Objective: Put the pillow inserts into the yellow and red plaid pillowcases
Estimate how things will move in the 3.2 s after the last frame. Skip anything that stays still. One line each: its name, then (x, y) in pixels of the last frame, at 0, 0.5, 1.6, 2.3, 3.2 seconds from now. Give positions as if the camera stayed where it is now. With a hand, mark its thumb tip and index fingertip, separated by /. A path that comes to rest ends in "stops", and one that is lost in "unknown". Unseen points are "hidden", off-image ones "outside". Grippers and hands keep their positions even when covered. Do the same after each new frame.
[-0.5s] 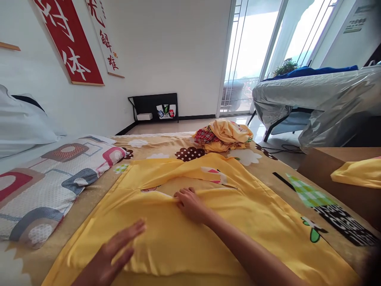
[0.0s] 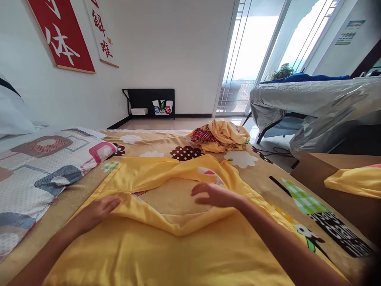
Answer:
yellow pillowcase: (176, 234) (175, 184) (178, 182) (177, 189) (173, 191)
right hand: (197, 198)/(193, 195) (222, 162)/(222, 163) (234, 157)/(232, 156) (226, 166)/(224, 162) (184, 208)/(183, 209)

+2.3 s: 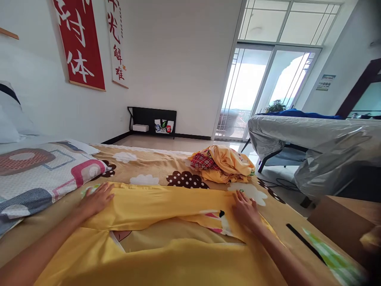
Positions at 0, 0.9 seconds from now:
left hand: (114, 195)/(116, 187) (167, 207)/(176, 202)
right hand: (232, 203)/(229, 197) (177, 274)/(177, 274)

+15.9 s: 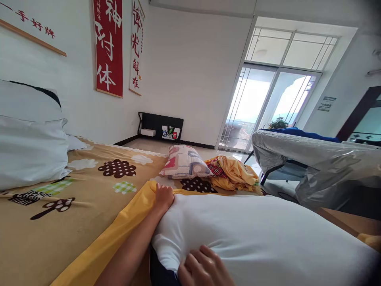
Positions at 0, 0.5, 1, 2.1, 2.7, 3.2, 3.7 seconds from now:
yellow pillowcase: (122, 234) (172, 270) (180, 275) (174, 274) (145, 256) outside (182, 271)
white pillow insert: (262, 238) (274, 231) (272, 221) (284, 236) (286, 237) (290, 237) hidden
left hand: (174, 194)/(171, 194) (159, 203)/(158, 196) (160, 237)/(167, 241) (184, 242)/(173, 248) (190, 285)/outside (211, 235)/(196, 238) (207, 238)/(194, 243)
right hand: (183, 259)/(186, 280) (195, 195)/(193, 199) (189, 172)/(188, 175) (179, 243)/(184, 246) (231, 245)/(208, 232) (213, 258)/(216, 259) unknown

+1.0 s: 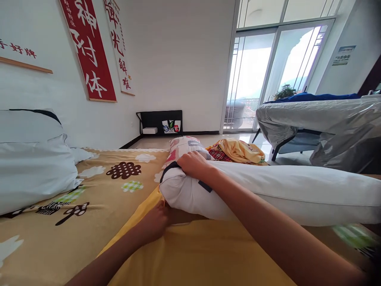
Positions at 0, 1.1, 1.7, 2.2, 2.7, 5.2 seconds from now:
yellow pillowcase: (188, 254) (175, 253) (148, 242) (186, 263) (178, 250) (147, 267)
white pillow insert: (268, 195) (283, 207) (281, 208) (287, 207) hidden (277, 258)
left hand: (165, 224)/(173, 227) (183, 226)/(173, 232) (192, 262)/(182, 268) (205, 216)/(190, 221) (201, 220)/(188, 226) (112, 264)/(114, 277)
right hand: (181, 161)/(183, 165) (183, 228)/(187, 229) (228, 223)/(205, 214) (214, 236)/(216, 237) unknown

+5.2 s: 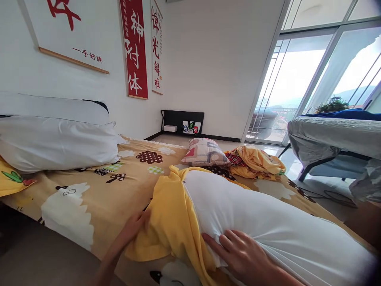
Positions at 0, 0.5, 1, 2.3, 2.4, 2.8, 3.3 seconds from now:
yellow pillowcase: (170, 218) (162, 214) (160, 224) (167, 168) (161, 168) (180, 160) (194, 165)
white pillow insert: (268, 230) (269, 237) (255, 231) (310, 226) (292, 222) (306, 223) (306, 223)
left hand: (150, 207)/(148, 218) (152, 202)/(149, 198) (169, 182)/(171, 178) (214, 172)/(213, 178) (219, 187)/(217, 186) (134, 144)/(126, 137) (135, 128)/(133, 134)
right hand: (218, 249)/(206, 233) (226, 261)/(212, 229) (227, 190)/(225, 183) (226, 154)/(216, 141) (207, 156)/(199, 160) (233, 130)/(237, 142) (257, 145)/(258, 156)

